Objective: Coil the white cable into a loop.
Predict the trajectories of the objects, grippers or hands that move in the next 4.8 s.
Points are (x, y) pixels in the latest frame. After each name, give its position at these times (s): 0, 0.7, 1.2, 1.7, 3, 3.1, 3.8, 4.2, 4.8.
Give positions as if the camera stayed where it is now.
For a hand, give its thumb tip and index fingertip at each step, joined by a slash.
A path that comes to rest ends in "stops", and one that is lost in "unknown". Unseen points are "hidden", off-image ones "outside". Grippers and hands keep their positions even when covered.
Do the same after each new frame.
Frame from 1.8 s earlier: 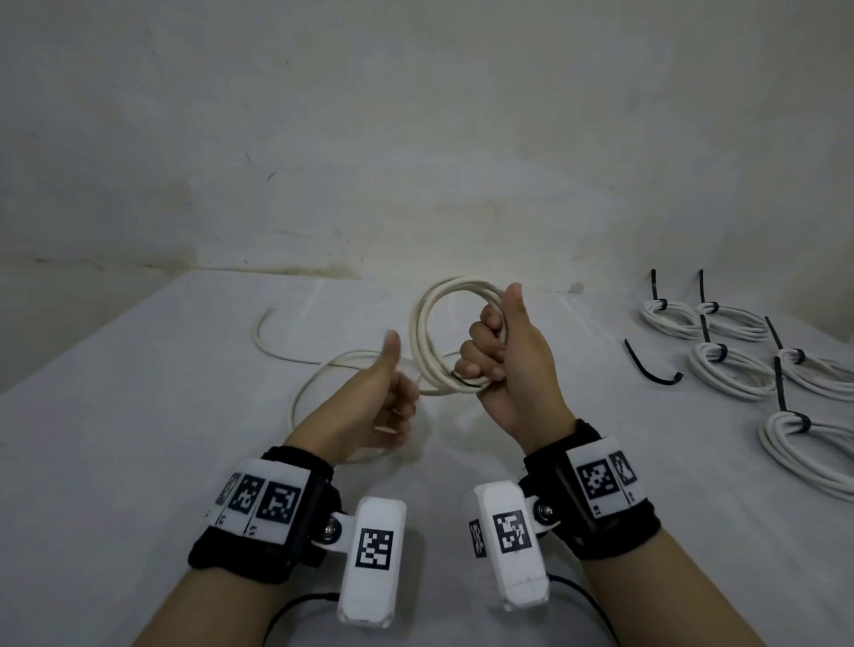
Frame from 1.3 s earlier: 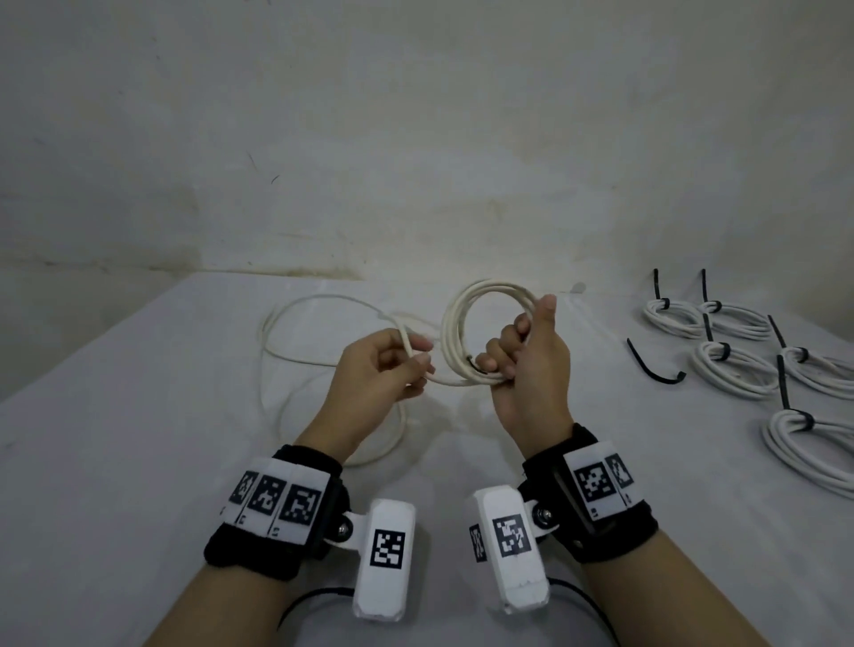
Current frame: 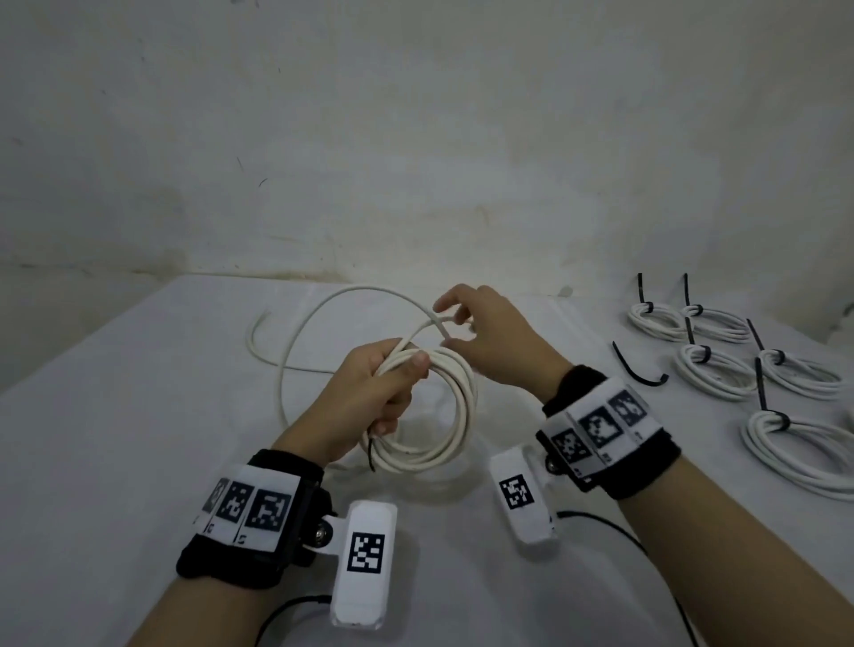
white cable: (422, 406) (391, 378) (400, 389) (396, 375) (371, 347) (365, 343) (412, 404) (432, 399) (428, 385)
left hand: (428, 348)/(418, 377) (381, 322)/(374, 354) (390, 335)/(391, 362) (388, 323)/(381, 355) (322, 290)/(343, 325) (311, 289)/(334, 322) (397, 319)/(433, 356) (413, 325)/(416, 375) (425, 351)/(423, 357)
right hand: (438, 339)/(436, 315) (542, 327)/(537, 328) (430, 354)/(416, 337) (421, 318)/(416, 336) (437, 331)/(431, 344) (461, 348)/(464, 358) (402, 405)/(410, 390) (420, 356)/(429, 346) (433, 334)/(421, 350)

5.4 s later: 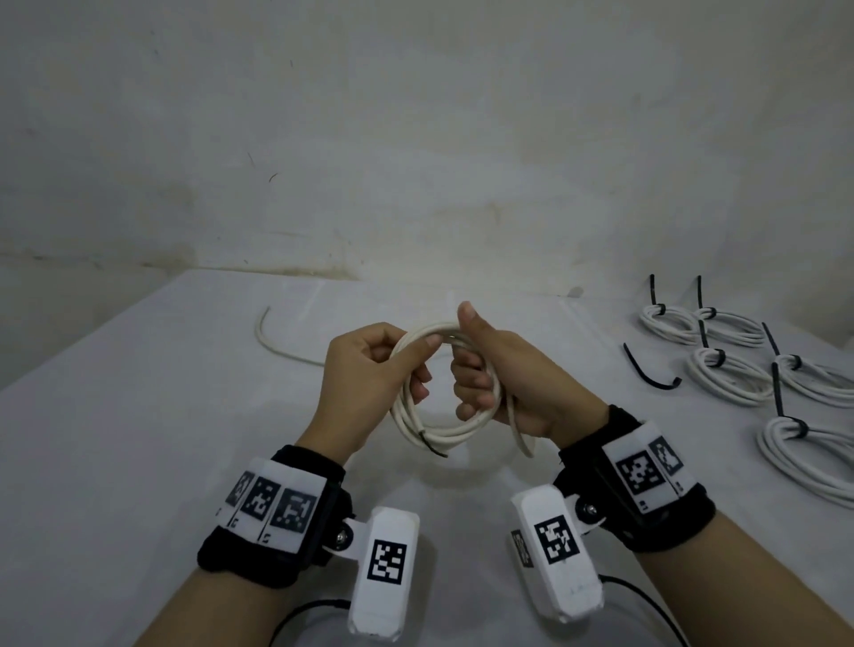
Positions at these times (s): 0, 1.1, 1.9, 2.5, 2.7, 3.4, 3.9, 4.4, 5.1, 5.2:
white cable: (446, 386) (474, 328) (466, 354) (449, 381) (440, 383) (419, 356) (430, 367) (402, 341) (337, 318) (333, 319)
left hand: (433, 336)/(425, 355) (461, 387)/(474, 388) (414, 370)/(426, 329) (414, 326)/(436, 321) (426, 337)/(437, 339) (391, 310)/(406, 312) (402, 305)/(423, 342) (358, 287)/(375, 319) (293, 284)/(313, 311) (297, 287)/(313, 310)
right hand: (460, 301)/(475, 359) (554, 272)/(533, 331) (521, 298)/(511, 349) (484, 313)/(487, 364) (461, 314)/(458, 362) (433, 336)/(439, 319) (446, 324)/(433, 314) (480, 333)/(479, 341) (460, 384)/(428, 381) (453, 386)/(407, 379)

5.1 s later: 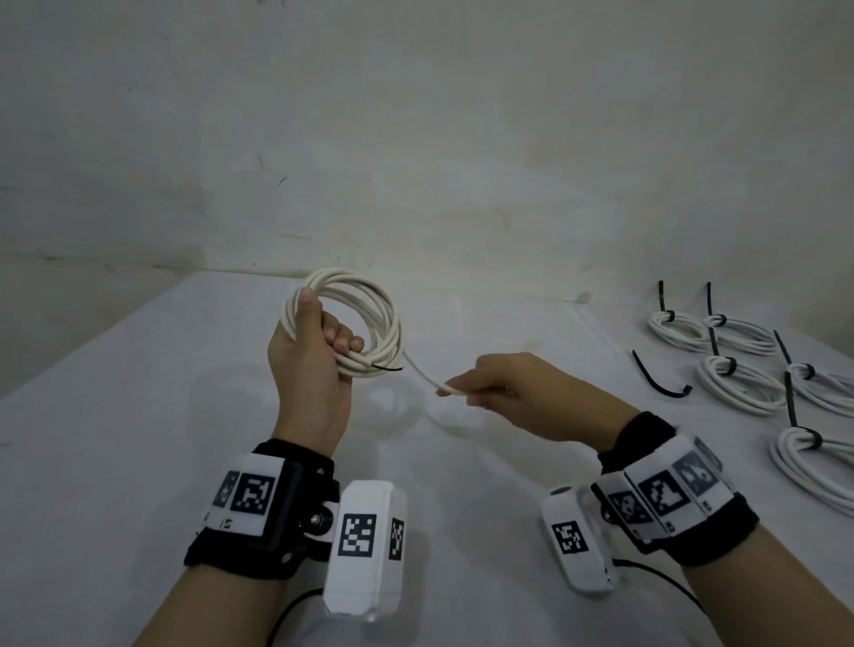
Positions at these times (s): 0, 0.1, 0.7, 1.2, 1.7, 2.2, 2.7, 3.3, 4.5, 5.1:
white cable: (347, 323) (343, 324) (435, 378) (450, 388) (419, 362) (417, 357) (414, 354) (403, 347) (443, 393) (459, 418)
left hand: (304, 289)/(324, 316) (308, 291)/(323, 315) (415, 313)/(443, 338) (443, 334)/(429, 364) (382, 304)/(393, 331) (369, 302)/(386, 330) (372, 305)/(392, 342) (346, 302)/(371, 329) (390, 306)/(429, 374) (387, 310)/(442, 402)
right hand: (469, 391)/(438, 387) (463, 392)/(416, 384) (423, 356)/(438, 349) (475, 310)/(483, 311) (480, 361)/(480, 356) (469, 382)/(478, 371) (466, 362)/(471, 359) (438, 387)/(437, 374) (410, 371)/(416, 319) (416, 384)/(454, 365)

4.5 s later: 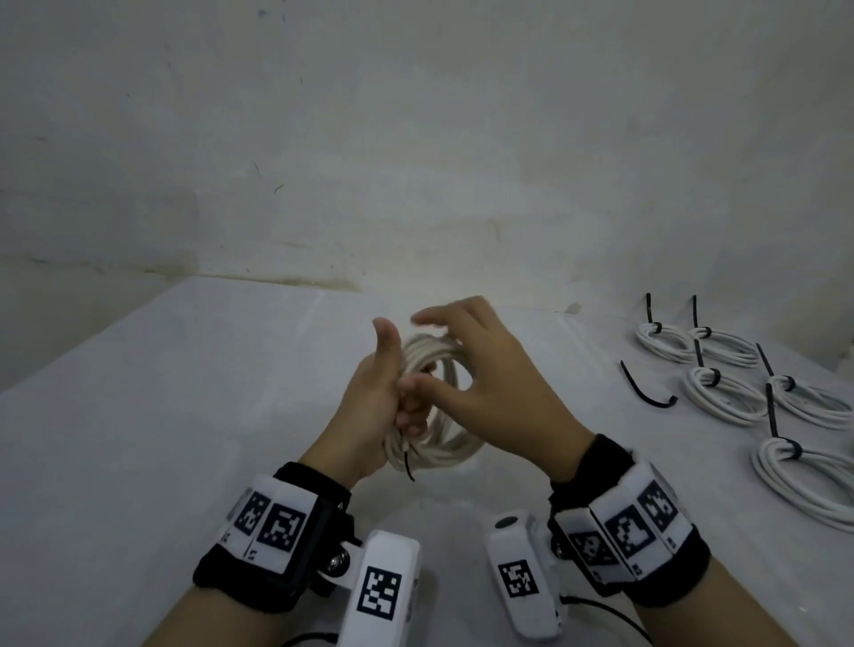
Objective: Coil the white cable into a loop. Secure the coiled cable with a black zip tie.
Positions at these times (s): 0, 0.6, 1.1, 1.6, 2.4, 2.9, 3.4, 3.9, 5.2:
white cable: (434, 402) (449, 426) (470, 389) (456, 389) (453, 393) (461, 403) (467, 405) (474, 416) (473, 460)
black zip tie: (642, 394) (642, 394) (642, 394) (642, 394) (642, 394) (626, 371) (591, 335) (510, 327) (494, 383)
left hand: (383, 315)/(421, 383) (380, 319)/(433, 410) (452, 374)/(456, 334) (425, 364)/(444, 329) (428, 363)/(443, 334) (436, 369)/(454, 345) (441, 372)/(456, 348) (448, 378)/(466, 358) (481, 416)/(495, 392)
right hand: (402, 379)/(409, 328) (407, 392)/(445, 374) (492, 329)/(493, 344) (463, 354)/(475, 340) (460, 355)/(461, 334) (628, 376)/(631, 380) (595, 354)/(592, 356) (507, 347)/(503, 366) (476, 389)/(468, 411)

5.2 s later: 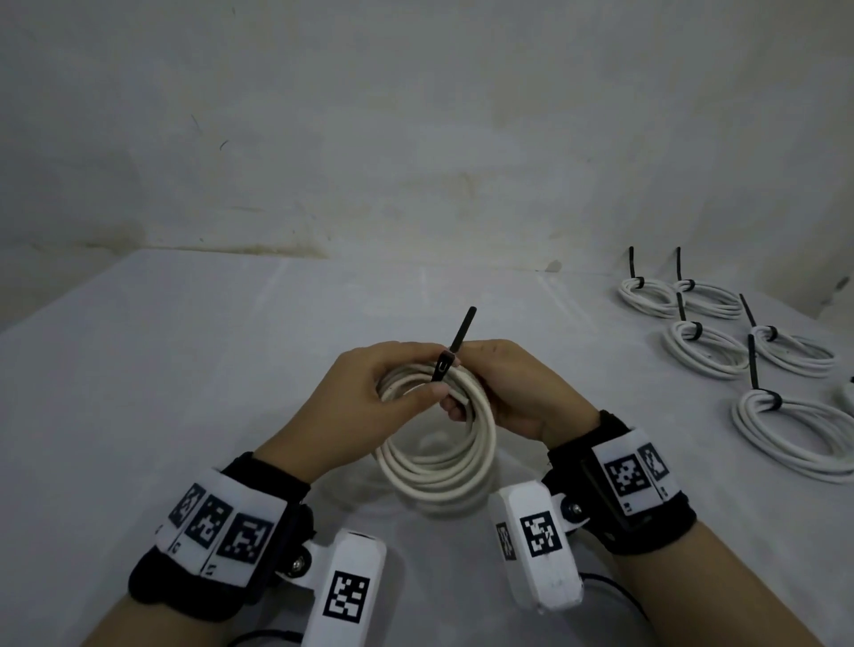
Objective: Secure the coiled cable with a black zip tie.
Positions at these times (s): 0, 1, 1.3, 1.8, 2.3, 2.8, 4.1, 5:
white cable: (436, 432) (422, 427) (416, 441) (418, 438) (424, 439) (420, 444) (419, 368) (734, 439)
black zip tie: (452, 350) (420, 341) (419, 348) (426, 360) (439, 355) (448, 351) (391, 284) (721, 344)
left hand: (442, 385)/(458, 359) (421, 354)/(442, 355) (416, 361)/(436, 370) (427, 369)/(433, 374) (442, 358)/(405, 375) (441, 366)/(406, 376) (397, 321)/(401, 300) (717, 375)/(705, 378)
right hand: (440, 356)/(432, 381) (450, 338)/(441, 328) (444, 345)/(436, 336) (434, 348)/(432, 342) (445, 316)/(458, 327) (461, 295)/(473, 313) (436, 329)/(432, 309) (773, 381)/(752, 408)

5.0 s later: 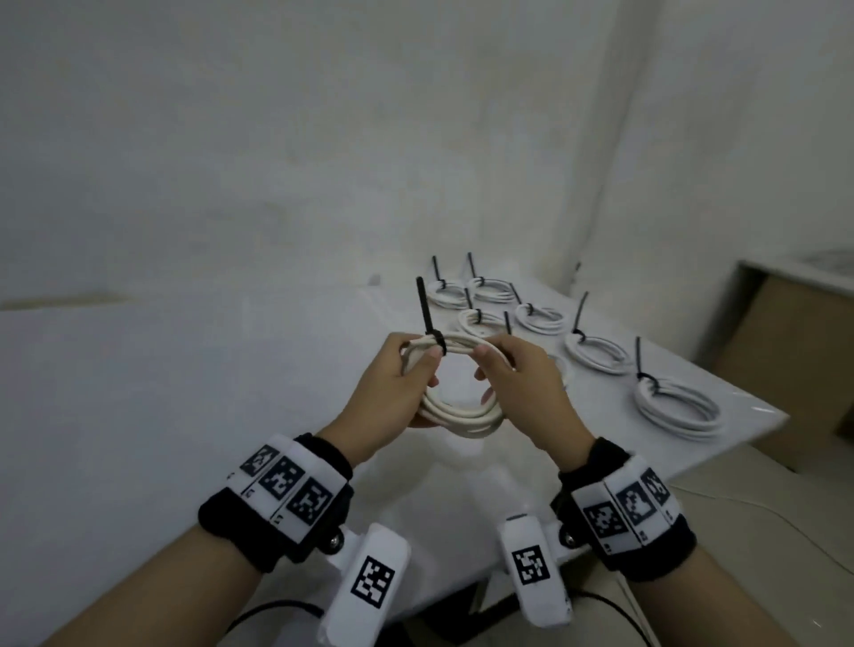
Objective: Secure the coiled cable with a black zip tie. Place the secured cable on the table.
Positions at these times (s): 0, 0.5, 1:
white cable: (458, 384) (607, 442) (602, 439)
black zip tie: (428, 319) (570, 390) (564, 397)
left hand: (433, 341)/(434, 345) (474, 462)/(474, 420) (473, 468)/(473, 420)
right hand: (475, 338)/(470, 361) (624, 407)/(621, 435) (616, 408)/(623, 423)

